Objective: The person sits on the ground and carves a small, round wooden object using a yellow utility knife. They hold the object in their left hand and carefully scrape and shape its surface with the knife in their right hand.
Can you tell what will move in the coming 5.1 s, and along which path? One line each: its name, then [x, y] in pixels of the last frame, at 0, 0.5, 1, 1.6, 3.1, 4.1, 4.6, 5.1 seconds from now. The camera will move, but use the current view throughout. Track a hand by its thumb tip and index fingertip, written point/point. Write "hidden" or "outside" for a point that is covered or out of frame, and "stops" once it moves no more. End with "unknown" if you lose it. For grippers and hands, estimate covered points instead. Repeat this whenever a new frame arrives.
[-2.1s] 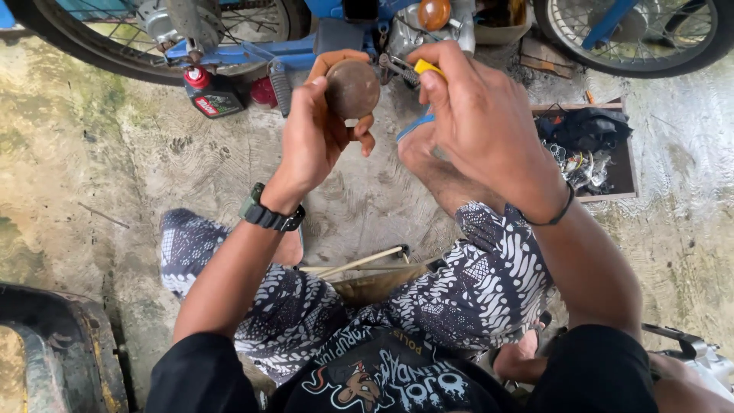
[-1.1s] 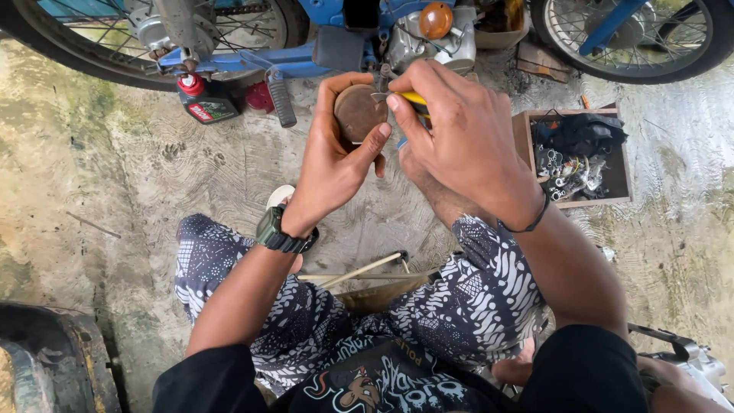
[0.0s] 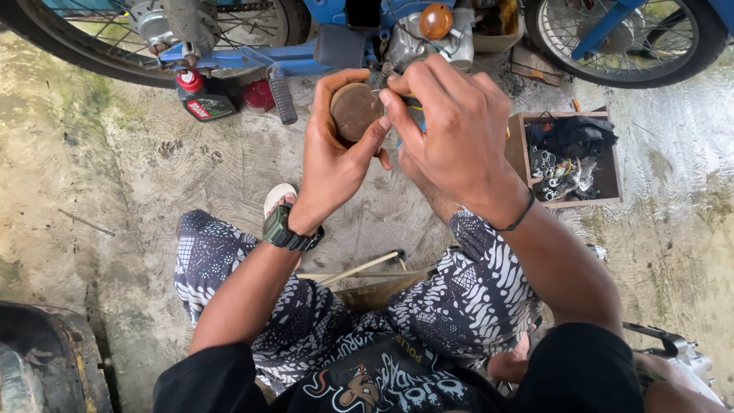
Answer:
round brown wooden piece: [357, 111] [362, 111] [361, 119] [360, 121] [350, 138] [367, 130] stops
yellow utility knife: [413, 103] [414, 96] [406, 105] [402, 115] hidden hidden hidden hidden
left hand: [392, 116]/[370, 78] [358, 109]/[376, 82] [334, 96]/[376, 93] [335, 97]/[377, 98] [323, 119]/[372, 122] [345, 111]/[384, 110] stops
right hand: [389, 85]/[404, 98] [392, 85]/[399, 87] [386, 95]/[394, 103] [380, 99]/[391, 110] [363, 122]/[391, 128] [384, 110]/[410, 124] stops

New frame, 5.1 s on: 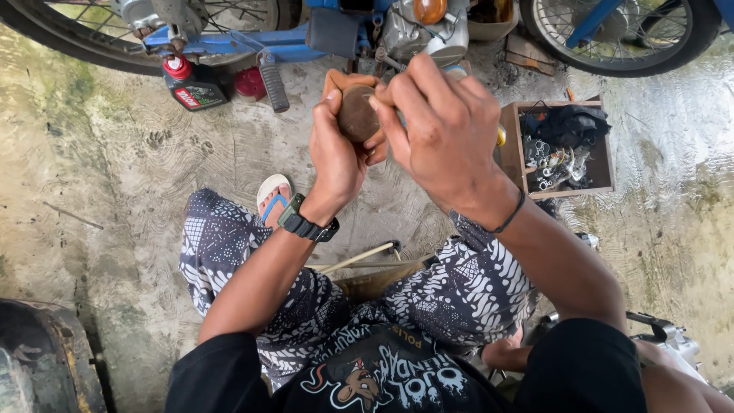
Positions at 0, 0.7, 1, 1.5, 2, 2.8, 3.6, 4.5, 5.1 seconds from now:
left hand: [336, 93]/[374, 89] [335, 95]/[377, 98] [336, 94]/[378, 94] [340, 95]/[378, 117] [340, 95]/[370, 119] [341, 97]/[355, 133] [336, 93]/[371, 113] [330, 94]/[368, 108] [326, 91]/[371, 107]
right hand: [374, 89]/[401, 107] [372, 87]/[397, 102] [368, 93]/[393, 107] [368, 95]/[393, 108] [363, 98]/[391, 110] [363, 95]/[390, 112] [356, 103]/[387, 115] [362, 102]/[393, 114] [364, 105]/[393, 119]

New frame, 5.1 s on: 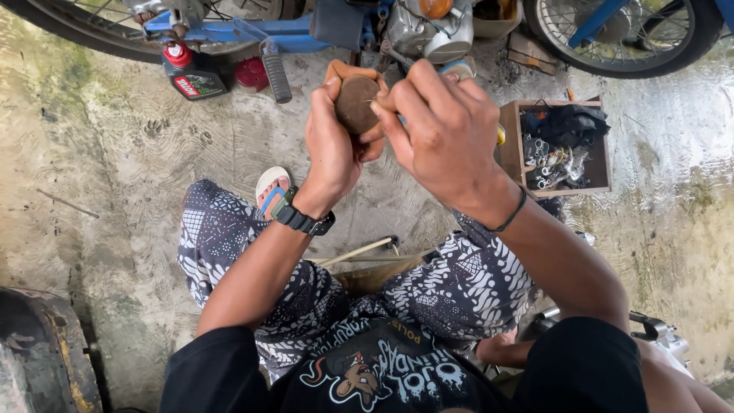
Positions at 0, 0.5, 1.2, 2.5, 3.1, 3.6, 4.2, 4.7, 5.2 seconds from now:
left hand: [335, 80]/[381, 98] [331, 79]/[372, 90] [325, 77]/[368, 94] [330, 85]/[364, 105] [325, 83]/[358, 104] [323, 82]/[360, 91] [323, 83]/[361, 81] [323, 84]/[359, 83] [318, 84]/[352, 76]
right hand: [375, 95]/[404, 110] [370, 101]/[398, 117] [368, 101]/[396, 109] [360, 97]/[392, 110] [353, 105]/[384, 118] [354, 104]/[384, 113] [351, 109]/[384, 119] [358, 101]/[388, 113] [359, 98]/[384, 110]

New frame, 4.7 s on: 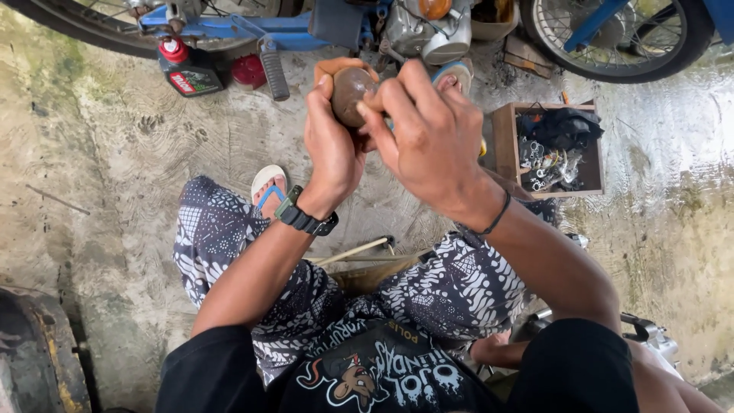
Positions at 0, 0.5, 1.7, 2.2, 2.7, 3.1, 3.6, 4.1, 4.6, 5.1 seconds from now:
round brown wooden piece: [354, 96] [351, 92] [379, 91] [411, 83] [419, 103] [413, 119] [374, 113] [405, 203] [424, 201] [338, 142]
yellow utility knife: hidden hidden [509, 74] [527, 61] [549, 72] [562, 86] [528, 87] [538, 223] [590, 204] [580, 251]
left hand: [324, 79]/[361, 79] [319, 79]/[354, 71] [350, 78]/[387, 61] [436, 74]/[432, 60] [397, 71]/[443, 85] [396, 101]/[425, 88] [350, 94]/[395, 91] [377, 180]/[434, 173] [402, 171]/[449, 181] [306, 129]/[348, 118]
right hand: [361, 96]/[390, 109] [361, 94]/[387, 106] [483, 51]/[486, 51] [503, 38]/[498, 41] [527, 57]/[513, 67] [540, 71]/[537, 80] [505, 72]/[509, 96] [515, 212]/[509, 190] [553, 199]/[566, 172] [539, 266]/[566, 215]

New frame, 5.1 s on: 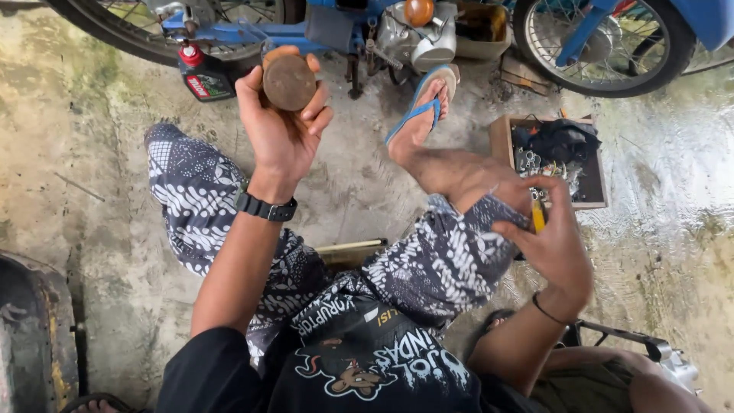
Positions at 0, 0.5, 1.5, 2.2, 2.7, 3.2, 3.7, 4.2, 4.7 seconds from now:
round brown wooden piece: [289, 81] [297, 79] [327, 76] [355, 36] [357, 60] [344, 60] stops
yellow utility knife: [537, 213] [537, 228] [527, 34] [432, 18] [405, 57] [384, 63] [381, 64] [375, 72] [378, 71]
left hand: [261, 68]/[295, 57] [269, 67]/[304, 54] [298, 52]/[339, 52] [330, 12]/[369, 11] [336, 32]/[374, 37] [324, 34]/[355, 41] [325, 41]/[350, 41] stops
right hand: [496, 228]/[525, 181] [508, 225]/[520, 228] [515, 33]/[525, 30] [410, 19]/outside [385, 57]/[391, 36] [367, 60]/[376, 51] [369, 59]/[375, 50] [363, 68]/[368, 62] [364, 68]/[374, 61]

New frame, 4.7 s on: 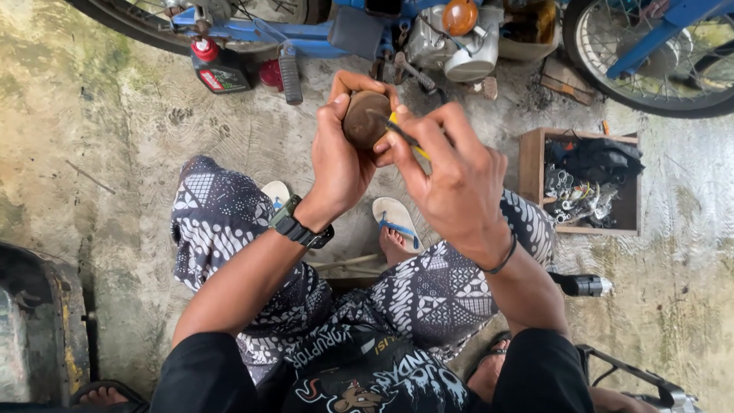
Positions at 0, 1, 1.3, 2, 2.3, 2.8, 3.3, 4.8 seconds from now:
right hand: [391, 132]/[403, 124] [386, 137]/[396, 124] [390, 132]/[402, 120] [391, 134]/[407, 123] [384, 142]/[396, 131] [392, 135]/[401, 124] [385, 139]/[398, 135] [379, 143]/[399, 135]

